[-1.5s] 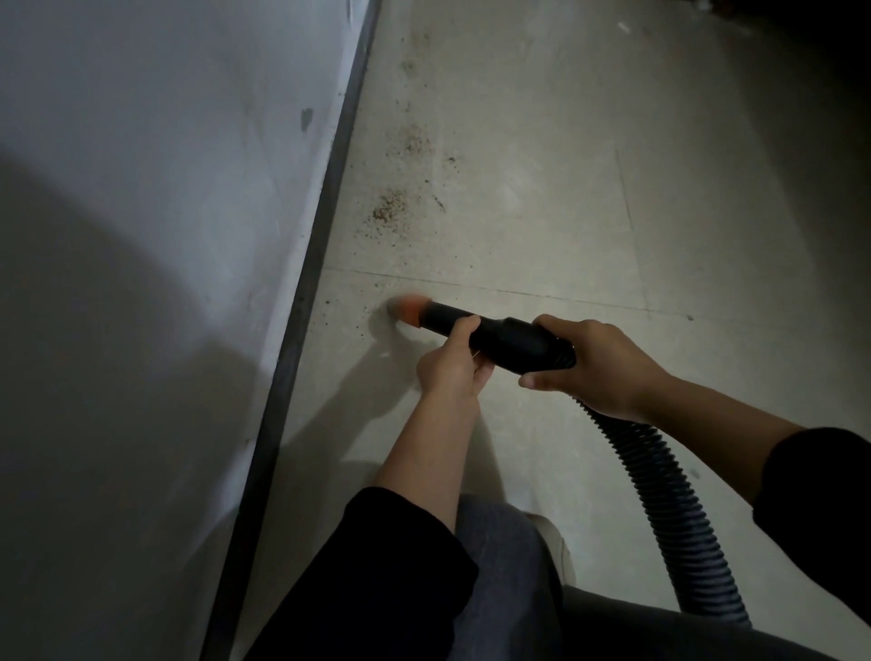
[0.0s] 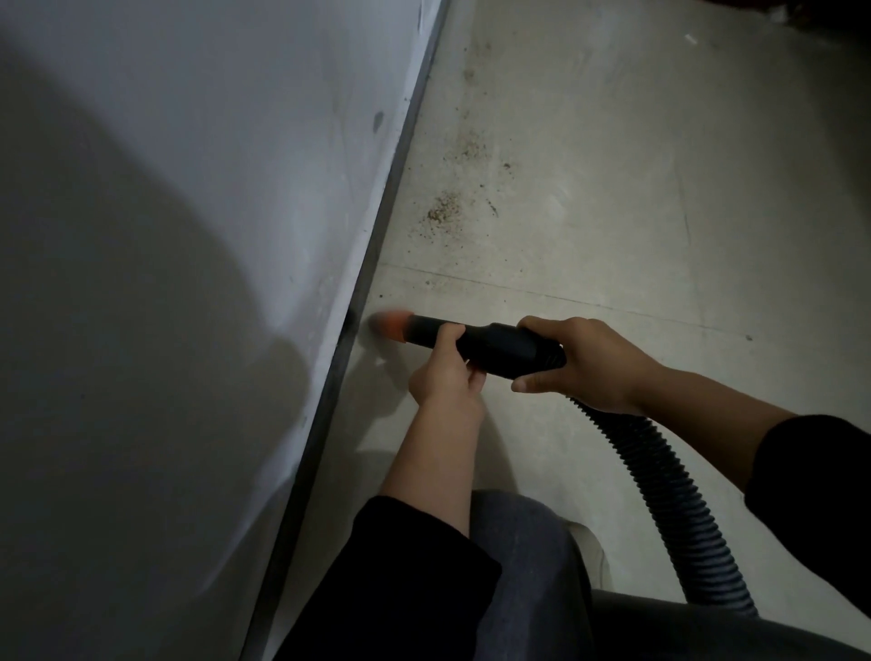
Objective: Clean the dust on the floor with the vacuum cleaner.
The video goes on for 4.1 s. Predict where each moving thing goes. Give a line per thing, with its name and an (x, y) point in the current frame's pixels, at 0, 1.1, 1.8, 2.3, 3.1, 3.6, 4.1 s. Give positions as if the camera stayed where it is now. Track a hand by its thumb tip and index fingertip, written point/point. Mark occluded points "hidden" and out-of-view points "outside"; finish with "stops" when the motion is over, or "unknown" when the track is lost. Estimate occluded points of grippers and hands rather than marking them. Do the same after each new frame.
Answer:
black vacuum hose with orange-tipped nozzle: (509, 350) (529, 325) (579, 340) (631, 362) (712, 405) (736, 431) (730, 449)
left hand: (470, 332)/(462, 345) (492, 301)/(487, 311) (544, 311)/(537, 322) (592, 328)/(582, 340) (678, 363)/(666, 374) (700, 393)/(679, 402) (694, 411)/(668, 416)
right hand: (508, 381)/(517, 348) (523, 352)/(546, 331) (574, 365)/(600, 349) (621, 386)/(651, 372) (695, 425)/(725, 413) (731, 461)/(745, 439) (732, 483)/(735, 453)

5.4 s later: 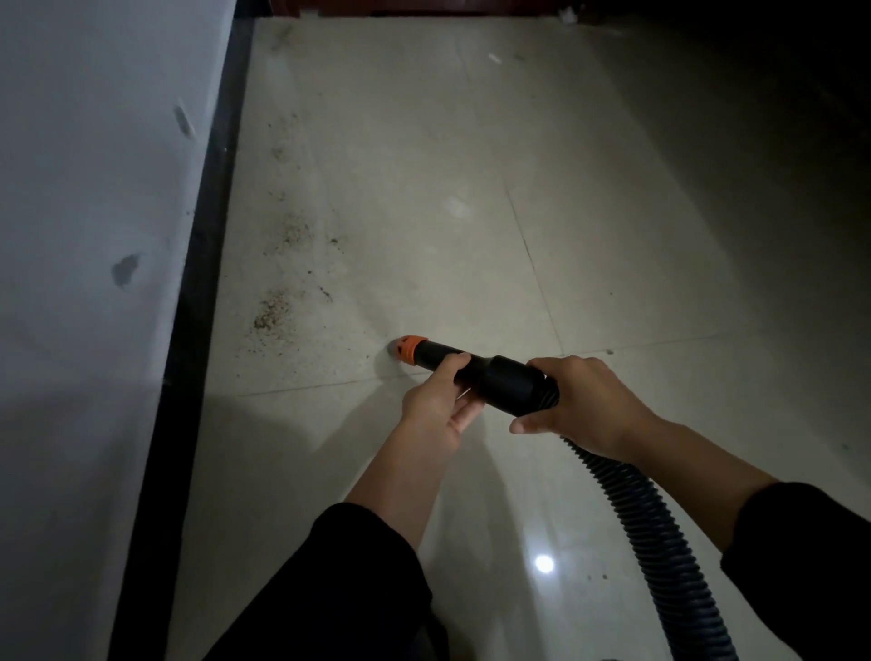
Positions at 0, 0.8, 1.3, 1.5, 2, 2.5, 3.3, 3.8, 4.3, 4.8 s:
black vacuum hose with orange-tipped nozzle: (513, 386) (485, 402) (474, 406) (470, 398) (474, 388) (448, 385) (392, 379) (363, 381) (328, 389) (308, 390)
left hand: (474, 361)/(472, 373) (451, 372)/(446, 382) (447, 377)/(441, 385) (440, 370)/(433, 379) (445, 363)/(438, 372) (415, 359)/(412, 372) (358, 360)/(363, 372) (327, 363)/(335, 373) (292, 373)/(300, 382) (272, 374)/(281, 383)
right hand: (508, 427)/(528, 395) (475, 441)/(486, 402) (466, 454)/(475, 386) (460, 450)/(465, 378) (462, 436)/(470, 381) (439, 434)/(447, 384) (385, 426)/(389, 375) (356, 428)/(361, 375) (323, 436)/(324, 380) (303, 436)/(305, 376)

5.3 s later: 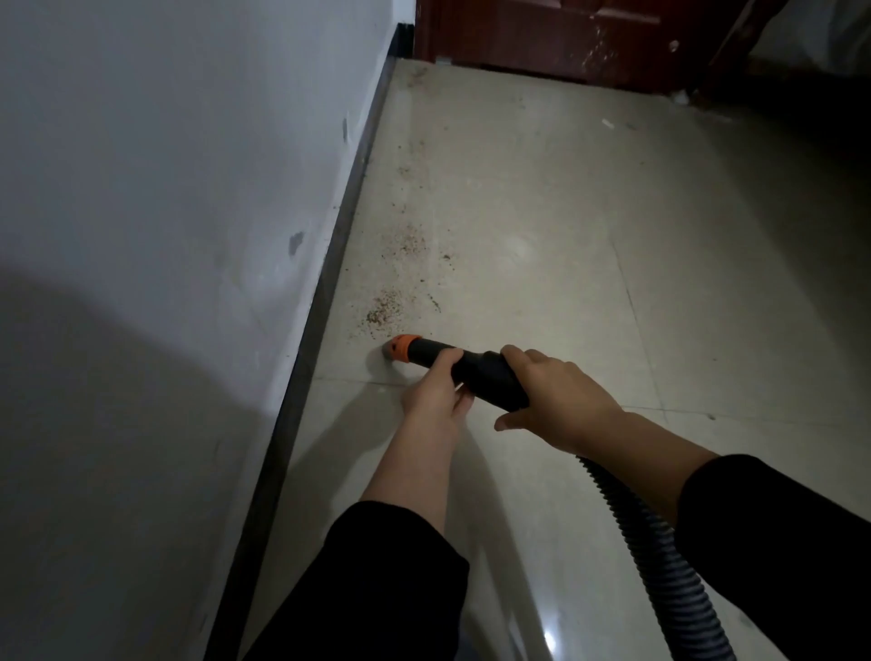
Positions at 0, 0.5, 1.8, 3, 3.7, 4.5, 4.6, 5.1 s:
black vacuum hose with orange-tipped nozzle: (493, 377) (547, 382) (605, 401) (631, 373) (559, 328) (488, 318) (479, 318) (444, 317)
left hand: (465, 355)/(461, 368) (517, 355)/(509, 370) (574, 372)/(562, 384) (599, 345)/(587, 362) (529, 311)/(522, 327) (457, 305)/(452, 321) (449, 305)/(444, 323) (415, 304)/(412, 320)
right hand: (490, 418)/(500, 363) (544, 421)/(553, 364) (602, 440)/(614, 392) (630, 405)/(636, 354) (566, 361)/(564, 315) (494, 350)/(486, 304) (486, 351)/(479, 305) (451, 348)/(446, 300)

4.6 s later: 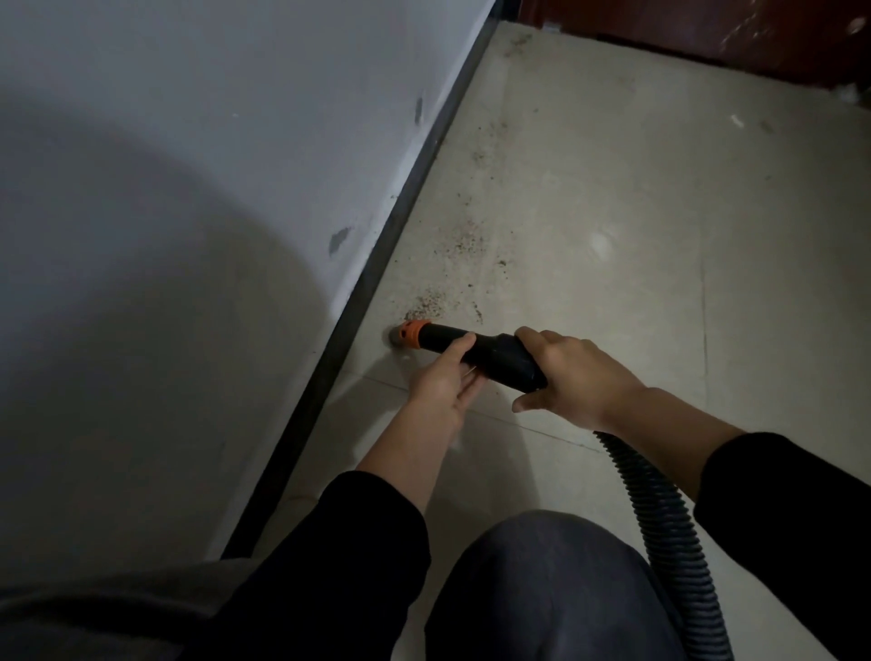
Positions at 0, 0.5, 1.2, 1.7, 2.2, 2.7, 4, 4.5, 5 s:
black vacuum hose with orange-tipped nozzle: (509, 360) (472, 350) (478, 343) (526, 352) (525, 368) (516, 390) (566, 356) (606, 369) (601, 351)
left hand: (479, 339)/(473, 352) (443, 331)/(441, 342) (450, 321)/(449, 332) (499, 328)/(495, 339) (494, 345)/(486, 358) (478, 375)/(472, 386) (536, 329)/(528, 341) (573, 341)/(564, 355) (571, 324)/(565, 337)
right hand: (507, 400)/(512, 345) (470, 388)/(478, 333) (475, 376)/(485, 316) (524, 387)/(535, 331) (525, 407)/(530, 353) (519, 431)/(517, 374) (560, 389)/(571, 336) (598, 403)/(607, 347) (594, 382)/(606, 330)

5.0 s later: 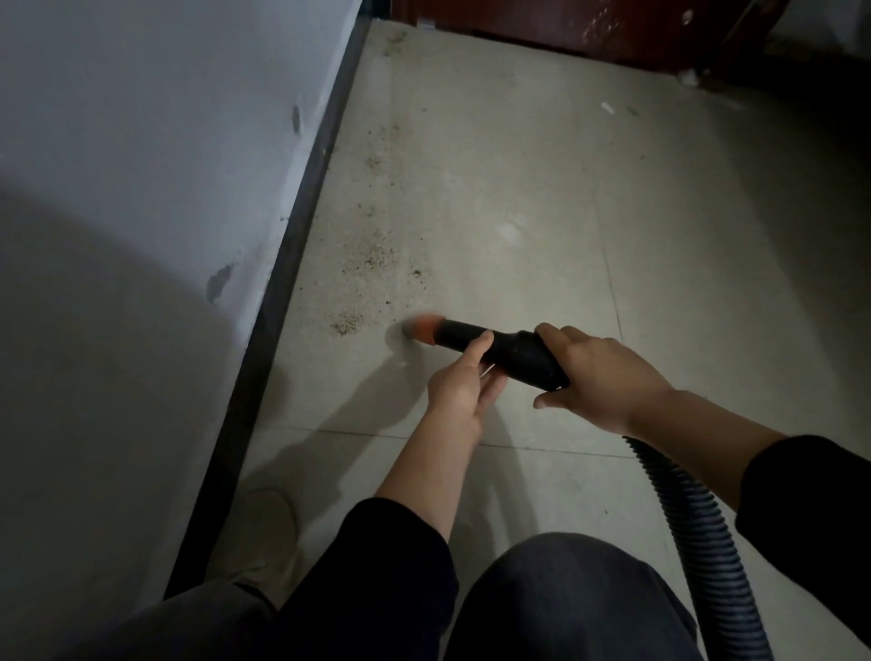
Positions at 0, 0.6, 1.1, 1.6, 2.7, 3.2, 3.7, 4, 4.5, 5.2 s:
black vacuum hose with orange-tipped nozzle: (529, 358) (482, 341) (456, 341) (422, 338) (450, 326) (485, 330) (526, 340) (553, 352) (587, 368) (544, 368)
left hand: (495, 336)/(493, 348) (448, 323)/(449, 334) (420, 325)/(421, 336) (387, 323)/(388, 334) (416, 308)/(419, 317) (453, 309)/(451, 321) (495, 315)/(488, 326) (521, 325)/(515, 337) (553, 341)/(543, 352) (509, 341)/(502, 354)
right hand: (529, 393)/(531, 337) (486, 375)/(484, 320) (460, 375)/(457, 323) (429, 372)/(424, 319) (453, 358)/(451, 303) (485, 362)/(488, 307) (526, 371)/(534, 317) (552, 383)/(561, 331) (581, 403)/(587, 346) (540, 404)/(545, 348)

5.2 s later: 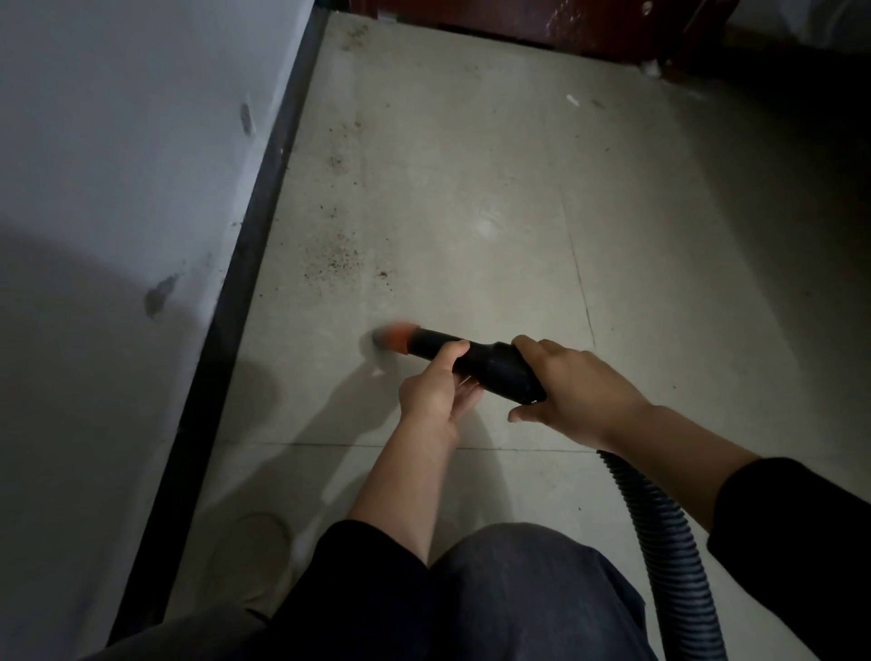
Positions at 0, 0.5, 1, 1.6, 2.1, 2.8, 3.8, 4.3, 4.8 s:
black vacuum hose with orange-tipped nozzle: (508, 371) (528, 378) (566, 393) (520, 317) (499, 270) (500, 255) (475, 246) (491, 263) (478, 267)
left hand: (471, 344)/(467, 358) (486, 353)/(484, 367) (531, 362)/(521, 376) (494, 295)/(481, 310) (468, 250)/(462, 271) (471, 234)/(468, 255) (449, 228)/(447, 248) (460, 244)/(455, 264) (445, 248)/(447, 268)
right hand: (503, 409)/(507, 351) (523, 414)/(521, 356) (565, 430)/(569, 372) (519, 348)/(527, 292) (497, 295)/(500, 249) (495, 278)/(504, 232) (476, 269)/(481, 220) (491, 289)/(493, 242) (480, 293)/(476, 244)

